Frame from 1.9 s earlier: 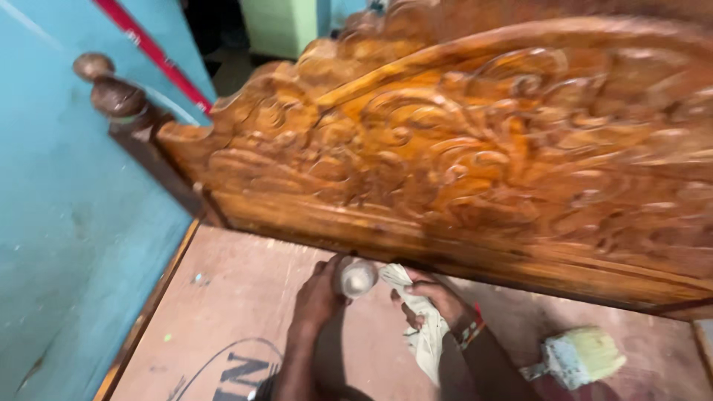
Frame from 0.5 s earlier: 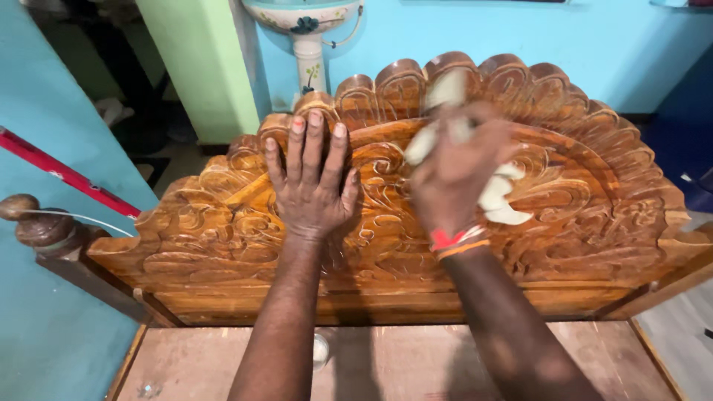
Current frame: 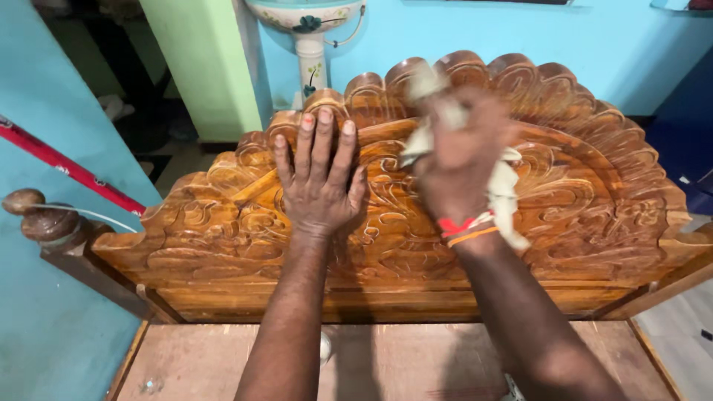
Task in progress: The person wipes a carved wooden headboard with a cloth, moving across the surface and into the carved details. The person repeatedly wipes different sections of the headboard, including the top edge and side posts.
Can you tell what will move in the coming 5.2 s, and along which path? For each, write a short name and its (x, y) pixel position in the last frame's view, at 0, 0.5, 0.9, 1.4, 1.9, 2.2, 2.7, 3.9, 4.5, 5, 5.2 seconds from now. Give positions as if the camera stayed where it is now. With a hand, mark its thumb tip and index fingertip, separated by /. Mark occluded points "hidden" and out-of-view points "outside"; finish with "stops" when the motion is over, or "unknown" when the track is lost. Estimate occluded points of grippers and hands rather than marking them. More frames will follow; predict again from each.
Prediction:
cream wiping cloth: (459, 139) (393, 149) (383, 153) (409, 151) (440, 133) (444, 145) (480, 144) (480, 146) (520, 121) (539, 108) (507, 161)
left hand: (358, 164)/(348, 124) (357, 165)/(346, 123) (359, 165)/(347, 126) (356, 162)/(346, 124) (360, 166)/(346, 127) (356, 160)/(346, 121) (407, 178)/(409, 136) (440, 139)/(440, 87) (440, 141)/(439, 90) stops
right hand: (417, 134)/(398, 114) (405, 166)/(383, 129) (395, 181)/(377, 140) (419, 174)/(397, 132) (454, 165)/(440, 120) (463, 170)/(448, 118) (496, 171)/(487, 119) (499, 165)/(480, 122) (532, 162)/(527, 112) (539, 161)/(542, 106) (529, 176)/(523, 124)

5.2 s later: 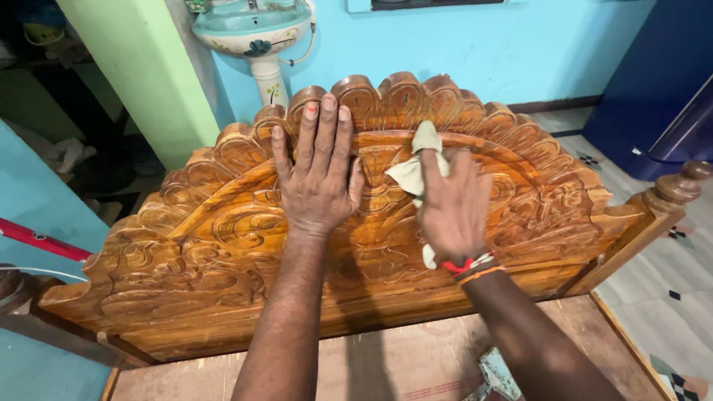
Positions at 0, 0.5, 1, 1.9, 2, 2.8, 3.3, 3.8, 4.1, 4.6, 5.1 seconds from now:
cream wiping cloth: (419, 165) (427, 145) (446, 146) (433, 315) (429, 329) (424, 340) (367, 176) (314, 163) (362, 175) (271, 182) (288, 180)
left hand: (352, 156)/(343, 108) (353, 154)/(342, 107) (353, 154)/(343, 108) (420, 310)/(408, 282) (430, 325)/(421, 308) (397, 298)/(406, 274) (455, 125)/(468, 108) (303, 140)/(299, 131) (458, 119)/(463, 100) (257, 153)/(247, 146) (379, 139)/(373, 130)
right hand: (441, 176)/(425, 131) (443, 177)/(429, 132) (450, 175)/(451, 128) (448, 308)/(435, 277) (443, 315)/(426, 292) (438, 313)/(438, 312) (449, 292)/(450, 289) (470, 75)/(471, 104) (474, 88)/(467, 98) (484, 96)/(470, 101) (482, 90)/(471, 102)

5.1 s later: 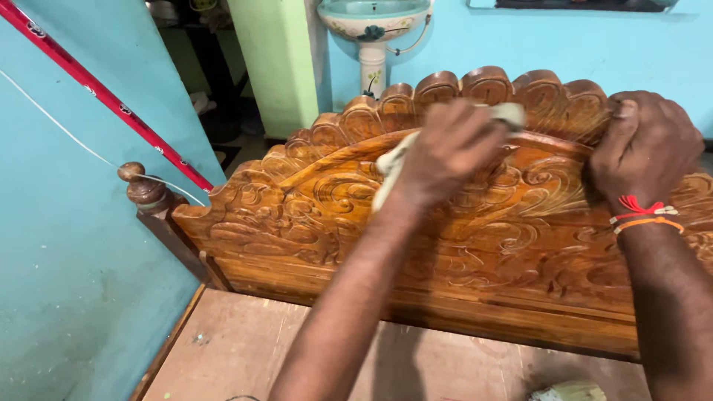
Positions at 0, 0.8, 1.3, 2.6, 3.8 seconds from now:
cream wiping cloth: (401, 159) (385, 150) (342, 192) (299, 213) (474, 322)
left hand: (502, 137)/(498, 127) (437, 118)/(431, 120) (374, 157)/(379, 130) (322, 169)/(323, 154) (320, 331)/(318, 299)
right hand: (633, 104)/(612, 116) (640, 126)/(625, 125) (636, 122)/(621, 123) (629, 125)/(612, 115) (516, 296)/(539, 281)

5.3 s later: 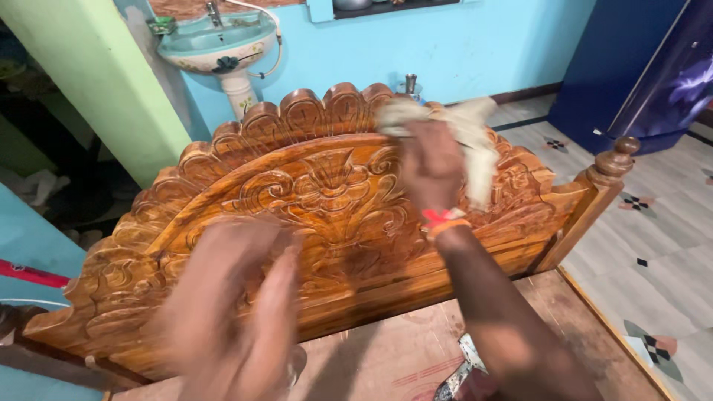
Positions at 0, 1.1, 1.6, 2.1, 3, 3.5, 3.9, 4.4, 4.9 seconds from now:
cream wiping cloth: (455, 134) (446, 137) (427, 136) (506, 165) (501, 165) (499, 164) (523, 181) (516, 203) (523, 208)
left hand: (302, 217)/(294, 182) (331, 122)/(312, 89) (328, 125)/(309, 93) (360, 129)/(356, 88) (415, 134)/(422, 105) (412, 132)/(421, 108) (415, 131)/(423, 108) (423, 138)/(429, 108) (481, 177)/(501, 139)
right hand: (408, 140)/(400, 124) (402, 157)/(395, 143) (383, 165)/(372, 150) (492, 159)/(515, 146) (460, 155)/(468, 144) (476, 154)/(485, 142) (484, 177)/(488, 163) (522, 187)/(532, 182) (535, 191)/(543, 189)

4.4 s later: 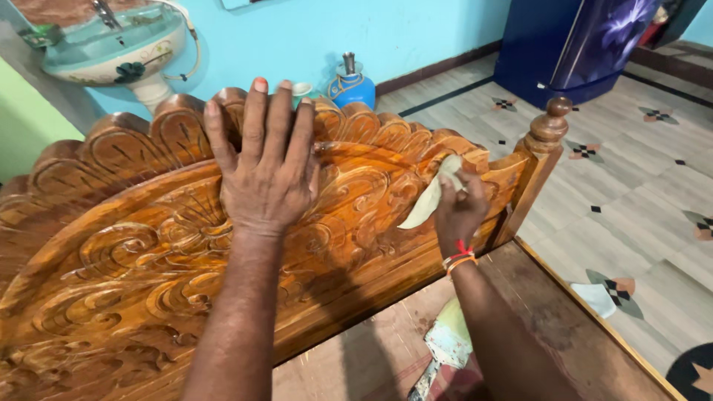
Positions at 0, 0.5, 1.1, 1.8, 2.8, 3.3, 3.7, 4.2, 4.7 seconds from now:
cream wiping cloth: (437, 192) (448, 193) (465, 180) (451, 178) (432, 195) (451, 198) (403, 220) (403, 229) (378, 315)
left hand: (303, 142)/(300, 105) (388, 173)/(400, 128) (387, 166)/(398, 126) (390, 166)/(402, 126) (385, 167)/(403, 126) (387, 167)/(405, 125) (370, 190)/(393, 151) (282, 220)/(287, 182) (321, 268)/(307, 234)
right hand: (441, 173)/(450, 166) (458, 173)/(465, 170) (472, 158)/(478, 156) (460, 164)/(465, 161) (432, 190)/(437, 182) (454, 184)/(464, 180) (398, 223)/(403, 213) (371, 233)/(375, 229) (388, 292)/(370, 268)

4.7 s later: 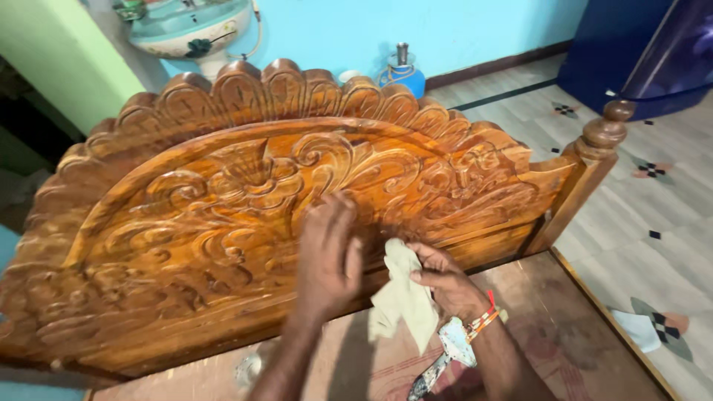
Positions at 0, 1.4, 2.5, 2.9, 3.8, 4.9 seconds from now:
cream wiping cloth: (403, 295) (378, 172) (323, 144) (176, 172) (94, 200) (159, 184)
left hand: (355, 238)/(347, 203) (434, 178)/(445, 156) (370, 155)/(386, 125) (261, 146)/(259, 125) (191, 157)/(177, 149) (242, 151)/(228, 143)
right hand: (416, 274)/(401, 250) (420, 252)/(413, 245) (433, 237)/(430, 230) (417, 106)/(416, 84) (425, 117)/(432, 96) (425, 125)/(434, 104)

